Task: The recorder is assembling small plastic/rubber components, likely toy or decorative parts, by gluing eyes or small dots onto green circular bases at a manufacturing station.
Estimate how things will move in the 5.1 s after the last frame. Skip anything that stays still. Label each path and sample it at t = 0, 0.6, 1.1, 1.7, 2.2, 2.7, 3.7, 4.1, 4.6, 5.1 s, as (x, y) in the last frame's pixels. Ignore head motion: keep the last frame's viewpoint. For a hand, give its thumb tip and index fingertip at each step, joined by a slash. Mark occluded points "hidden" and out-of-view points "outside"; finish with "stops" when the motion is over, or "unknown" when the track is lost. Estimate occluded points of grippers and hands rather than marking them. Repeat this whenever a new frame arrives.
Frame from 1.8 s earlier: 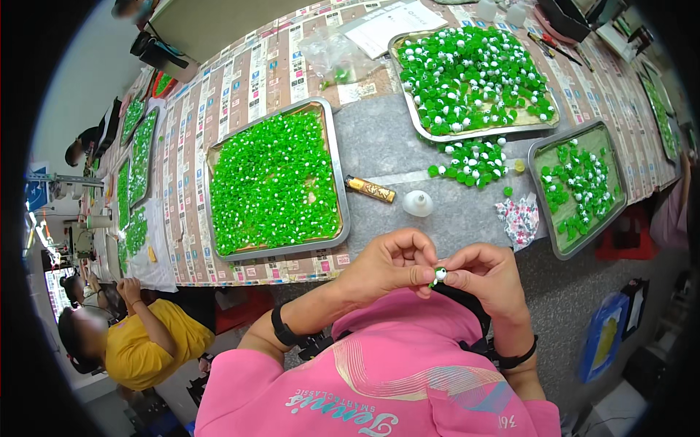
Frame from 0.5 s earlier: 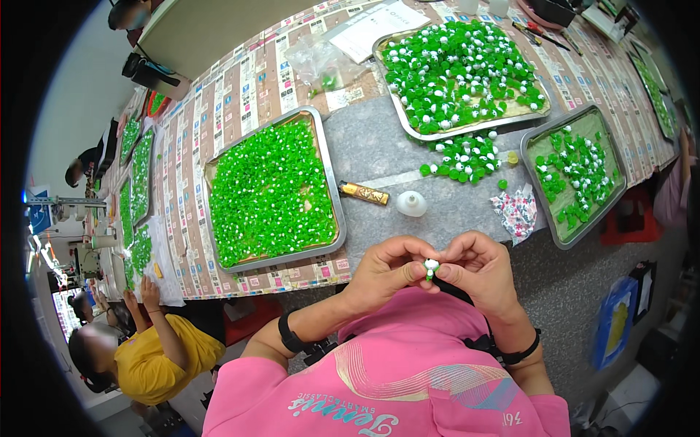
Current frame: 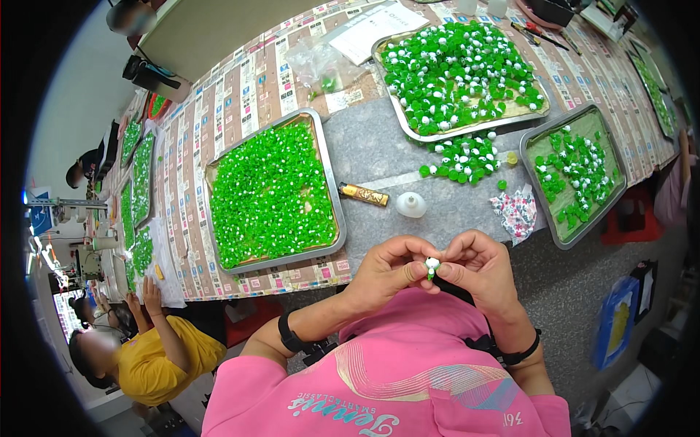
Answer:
left hand: (424, 266)/(435, 256) (421, 264)/(432, 255) (424, 277)/(434, 267) (424, 280)/(432, 270) (422, 279)/(434, 270) (420, 278)/(428, 270) (429, 277)/(432, 271) (428, 277)/(433, 266) (420, 277)/(423, 261) (426, 279)/(428, 274)
right hand: (444, 267)/(448, 255) (444, 269)/(446, 252) (441, 279)/(449, 262) (440, 281)/(454, 270) (440, 283)/(457, 272) (440, 281)/(447, 265) (444, 279)/(445, 271) stops

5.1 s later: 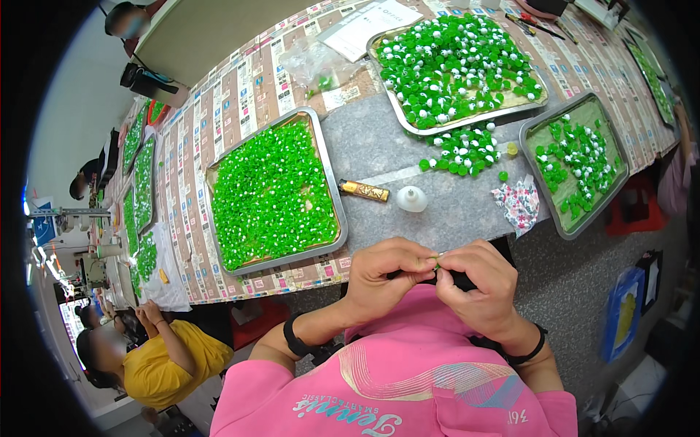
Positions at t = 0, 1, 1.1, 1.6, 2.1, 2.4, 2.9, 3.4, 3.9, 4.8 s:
green and white panda figurine: (436, 262) (432, 264) (432, 264) (432, 271) (436, 278) (433, 281) (430, 278) (431, 282) (431, 279) (420, 273)
left hand: (429, 274)/(431, 268) (424, 274)/(425, 256) (426, 275)/(429, 256) (427, 282)/(429, 265) (431, 288)/(429, 276) (428, 291)/(428, 281) (426, 288)/(425, 275) (425, 293)/(425, 281) (424, 290)/(426, 275) (417, 284)/(422, 264)
right hand: (447, 269)/(448, 264) (443, 273)/(446, 262) (443, 273)/(446, 262) (443, 275)/(448, 265) (447, 278)/(448, 272) (445, 279)/(446, 275) (442, 286)/(444, 278) (441, 287)/(445, 281) (442, 285)/(446, 278) (437, 282)/(433, 272)

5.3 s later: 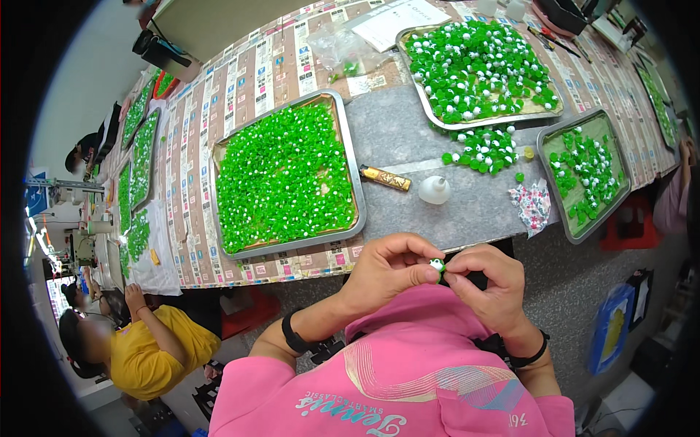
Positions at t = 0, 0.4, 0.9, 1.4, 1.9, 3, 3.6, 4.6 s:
left hand: (433, 275)/(438, 259) (432, 271)/(437, 255) (422, 265)/(432, 255) (432, 278)/(439, 258) (439, 283)/(444, 266) (445, 278)/(446, 257) stops

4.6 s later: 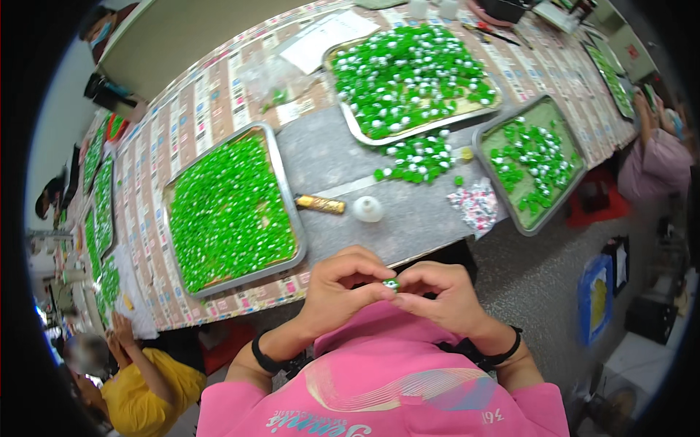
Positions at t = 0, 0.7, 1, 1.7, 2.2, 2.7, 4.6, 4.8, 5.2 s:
green and white panda figurine: (390, 284) (528, 190) hidden hidden hidden hidden hidden hidden hidden
translucent glue bottle: (367, 209) (367, 209) (367, 209) (367, 209) (396, 241) (437, 252) (435, 257) stops
small green figurine body: hidden hidden hidden hidden (325, 236) (360, 250) (367, 252) stops
left hand: (388, 293)/(391, 276) (254, 222)/(247, 210) (267, 208)/(264, 196) (268, 226)/(264, 217) (322, 244)/(326, 228) (353, 253)/(356, 244) (352, 245)/(365, 249) stops
right hand: (397, 301)/(395, 285) (531, 200)/(534, 190) (447, 224)/(446, 211) (389, 223)/(390, 193) (392, 257)/(393, 219) (420, 272)/(441, 241) (421, 272)/(440, 244) stops

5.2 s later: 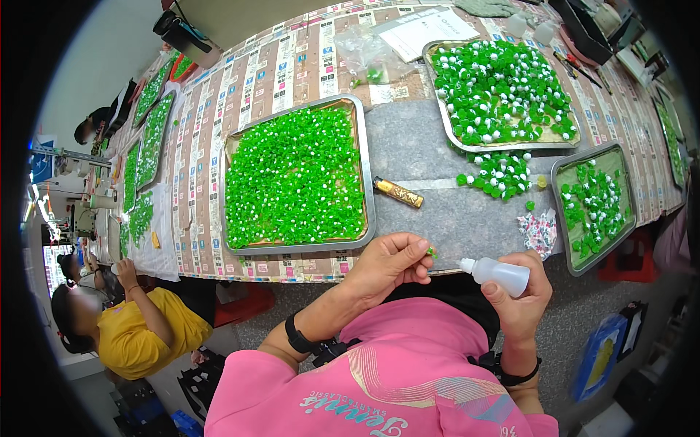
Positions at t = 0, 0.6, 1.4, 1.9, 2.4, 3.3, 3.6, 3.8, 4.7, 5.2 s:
translucent glue bottle: (499, 275) (503, 271) (451, 208) stops
small green figurine body: (431, 252) (431, 253) (417, 252) (431, 255) (445, 262) (457, 264) (463, 265) (465, 266) (455, 274) (451, 278)
green and white panda head: hidden hidden hidden (496, 220) (452, 264) (462, 268) (466, 269) (466, 272) (461, 269) (455, 269)
left hand: (420, 242)/(430, 251) (423, 242)/(429, 253) (408, 240)/(415, 254) (423, 243)/(429, 258) (437, 249)/(439, 263) (452, 258)/(451, 265) (457, 257)/(457, 262) (456, 262)/(456, 265) (451, 266)/(464, 261) (445, 269)/(456, 260)
right hand: (481, 287)/(502, 264) (484, 280)/(505, 262) (509, 213)/(516, 197) (495, 227)/(498, 216) (456, 273)/(457, 257) (466, 277)/(469, 266) (469, 278)/(475, 265) (468, 279)/(475, 273) (470, 272)/(474, 255) (463, 279)/(464, 262)

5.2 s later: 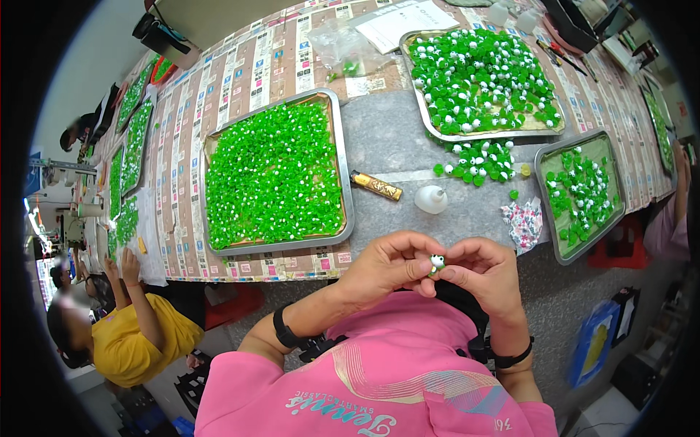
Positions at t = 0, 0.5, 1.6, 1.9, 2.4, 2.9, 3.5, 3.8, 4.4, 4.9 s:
small green figurine body: (434, 271) (440, 270) (455, 265) (451, 262) (450, 263) (463, 266) (574, 209) hidden hidden hidden
green and white panda head: (437, 261) (441, 260) (456, 256) (451, 254) (450, 255) (467, 264) (575, 205) hidden hidden hidden
small green figurine body: hidden hidden hidden hidden hidden hidden hidden hidden (292, 175) (326, 189)
left hand: (427, 262)/(439, 252) (432, 266)/(440, 256) (448, 261)/(459, 250) (443, 261)/(453, 250) (441, 263)/(452, 250) (456, 273)/(471, 252) (286, 209)/(280, 186) (277, 200)/(269, 176) (292, 181)/(288, 174) (322, 197)/(320, 188)
right hand: (446, 271)/(447, 254) (448, 268)/(448, 258) (458, 267)/(463, 255) (456, 265)/(460, 252) (455, 264)/(461, 251) (459, 275)/(467, 250) (577, 217)/(586, 203) (524, 228)/(525, 218) (490, 234)/(489, 226) (459, 220)/(468, 192)

